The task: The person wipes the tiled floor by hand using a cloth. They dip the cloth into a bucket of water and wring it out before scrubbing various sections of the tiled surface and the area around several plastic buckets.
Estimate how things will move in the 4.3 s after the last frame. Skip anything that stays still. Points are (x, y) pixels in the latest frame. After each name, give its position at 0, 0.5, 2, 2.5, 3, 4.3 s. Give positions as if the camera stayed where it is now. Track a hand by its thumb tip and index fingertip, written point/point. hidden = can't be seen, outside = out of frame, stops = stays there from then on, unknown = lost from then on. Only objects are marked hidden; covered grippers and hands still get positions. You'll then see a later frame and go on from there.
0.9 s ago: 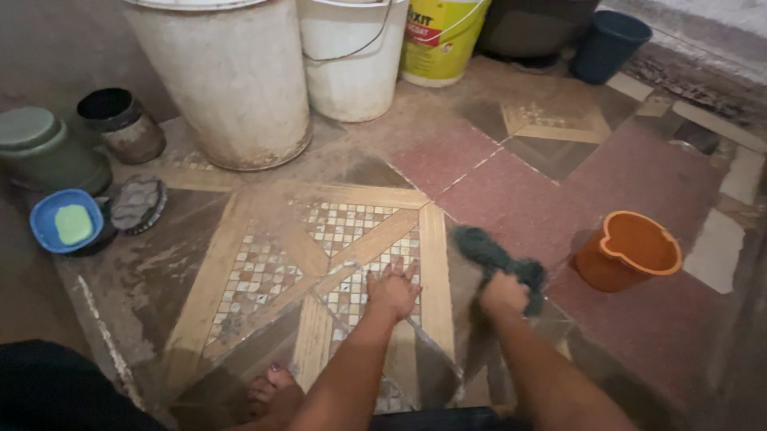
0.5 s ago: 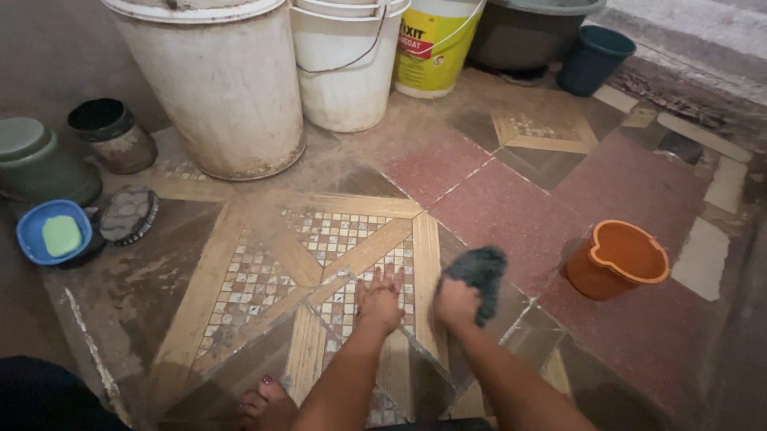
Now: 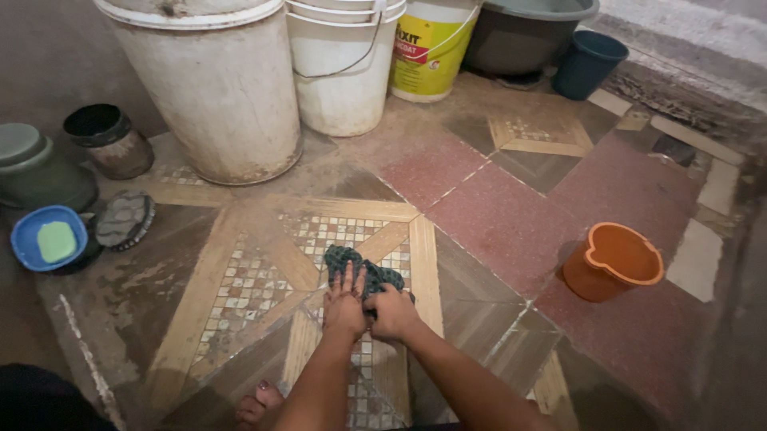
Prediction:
dark green cleaning cloth: (363, 274) (366, 273) (380, 223) (380, 237) (383, 269) (376, 211)
left hand: (373, 321)/(362, 265) (371, 322)/(364, 265) (391, 242)/(388, 205) (394, 263)/(386, 229) (398, 302)/(389, 261) (381, 229)/(376, 196)
right hand: (374, 324)/(367, 313) (376, 327)/(366, 310) (386, 243)/(393, 217) (391, 263)/(396, 238) (397, 301)/(401, 269) (387, 233)/(383, 207)

